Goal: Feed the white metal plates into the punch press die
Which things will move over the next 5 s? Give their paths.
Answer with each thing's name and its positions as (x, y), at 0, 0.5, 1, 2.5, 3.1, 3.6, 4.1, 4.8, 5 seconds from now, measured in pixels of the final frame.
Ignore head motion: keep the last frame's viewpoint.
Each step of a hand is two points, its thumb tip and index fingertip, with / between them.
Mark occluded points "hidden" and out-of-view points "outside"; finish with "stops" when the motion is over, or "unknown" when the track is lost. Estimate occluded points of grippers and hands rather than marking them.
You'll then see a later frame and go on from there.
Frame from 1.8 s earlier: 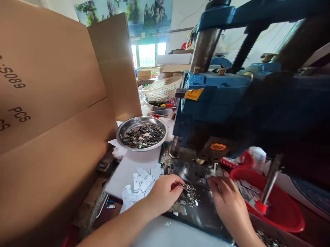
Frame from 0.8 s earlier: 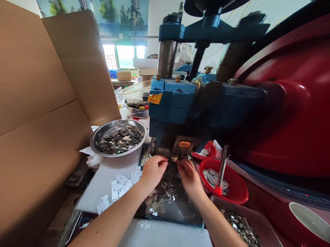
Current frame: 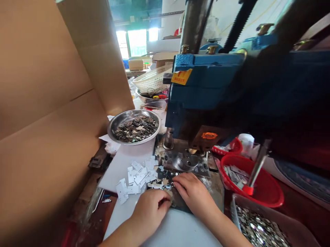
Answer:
white metal plate: hidden (145, 170) (171, 176) (188, 156) stops
left hand: (168, 202)/(173, 203) (147, 173)/(146, 170) (171, 170)/(170, 164) (179, 155)/(180, 152) (166, 182)/(167, 182) (171, 182)/(176, 184) (171, 182)/(176, 185) (169, 181)/(175, 182) (171, 172)/(175, 173)
right hand: (177, 182)/(172, 182) (185, 189)/(182, 188) (182, 180)/(176, 175) (198, 160)/(196, 155) (208, 192)/(203, 191) (209, 180)/(205, 180) (210, 176)/(204, 173) (208, 178)/(204, 176) (204, 167)/(200, 168)

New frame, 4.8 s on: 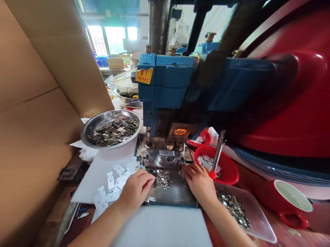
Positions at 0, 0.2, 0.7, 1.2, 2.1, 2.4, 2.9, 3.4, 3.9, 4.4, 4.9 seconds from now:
white metal plate: hidden hidden hidden hidden hidden hidden hidden hidden (137, 171) (155, 168) (160, 167)
left hand: (150, 180)/(155, 180) (151, 171)/(155, 171) (157, 154)/(159, 153) (163, 150)/(164, 149) (158, 149)/(159, 146) (150, 160)/(153, 159) (129, 175)/(131, 166) (135, 169)/(135, 158) (138, 168)/(139, 164) (148, 168)/(152, 163) (156, 168)/(159, 162)
right hand: (185, 170)/(182, 169) (180, 161)/(178, 162) (169, 157)/(166, 154) (173, 158)/(169, 153) (188, 161)/(183, 158) (218, 178)/(208, 171) (179, 155)/(178, 153) (206, 168)/(205, 163) (175, 180)/(173, 183) (170, 154)/(167, 153) (169, 166)/(165, 161)

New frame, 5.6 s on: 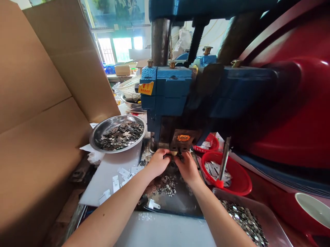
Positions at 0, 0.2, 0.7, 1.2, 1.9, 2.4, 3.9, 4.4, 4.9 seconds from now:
left hand: (170, 156)/(174, 152) (170, 156)/(175, 152) (163, 201)/(164, 196) (163, 201)/(166, 198) (163, 201)/(167, 201) (158, 180)/(163, 177) (167, 155)/(168, 151) (147, 171)/(149, 171) (123, 179)/(126, 177)
right hand: (176, 156)/(175, 154) (176, 154)/(174, 153) (193, 175)/(189, 174) (190, 177)/(185, 170) (190, 175)/(187, 174) (173, 156)/(172, 158) (176, 163)/(174, 157) (219, 180)/(206, 172) (178, 156)/(178, 157)

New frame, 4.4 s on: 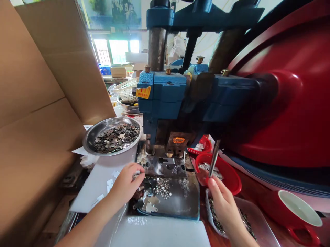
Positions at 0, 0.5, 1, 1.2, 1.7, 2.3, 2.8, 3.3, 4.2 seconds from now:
white metal plate: hidden hidden hidden (136, 168) (136, 176) (167, 165) (169, 159) (169, 160) (166, 160)
left hand: (142, 174)/(145, 174) (118, 183)/(121, 182) (133, 174)/(133, 174) (133, 172)/(138, 167) (142, 176)/(144, 179) (158, 166)/(162, 166) (163, 158)/(166, 155) (162, 158)/(164, 154) (151, 200)/(151, 199)
right hand: (211, 182)/(200, 174) (173, 159)/(174, 159) (205, 180)/(205, 177) (175, 195)/(173, 195) (174, 165)/(171, 167) (174, 158)/(170, 159) (172, 158)/(172, 156) (176, 161)/(174, 157) (187, 190)/(184, 189)

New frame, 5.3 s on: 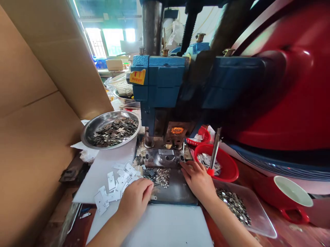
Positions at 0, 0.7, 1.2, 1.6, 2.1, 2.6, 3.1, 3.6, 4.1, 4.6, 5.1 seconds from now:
small silver metal tab: hidden hidden hidden hidden hidden (159, 155) (163, 151) (163, 151) (163, 151) (159, 148) (156, 146)
left hand: (150, 185)/(154, 188) (151, 187)/(155, 188) (152, 188)/(155, 188) (151, 187)/(154, 188) (149, 174)/(154, 173) (155, 153)/(158, 151) (161, 149)/(162, 148) (161, 150)/(163, 148) (159, 150)/(160, 147) (160, 148)/(159, 146) (157, 147)/(157, 144)
right hand: (185, 168)/(180, 163) (185, 168)/(182, 163) (186, 167)/(183, 167) (187, 165)/(184, 166) (169, 150)/(168, 152) (168, 159)/(167, 152) (171, 158)/(168, 153) (169, 158)/(168, 153) (171, 159)/(168, 152) (171, 157)/(169, 151) (167, 156)/(165, 150)

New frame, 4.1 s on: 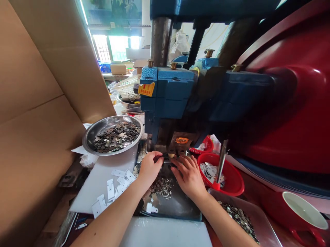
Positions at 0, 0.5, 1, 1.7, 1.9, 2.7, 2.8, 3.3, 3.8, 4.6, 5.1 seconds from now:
small silver metal tab: (164, 159) (161, 156) (158, 153) (159, 154) (160, 157) (163, 159) (163, 159) (164, 158) (166, 159) (166, 158) hidden
right hand: (173, 167)/(170, 160) (173, 166)/(171, 159) (169, 165)/(167, 158) (173, 160)/(171, 161) (171, 161)/(168, 160) (176, 162)/(173, 162) (173, 159)/(171, 160) (169, 166)/(167, 161) (172, 168)/(169, 161) (173, 167)/(170, 161) (173, 165)/(170, 161)

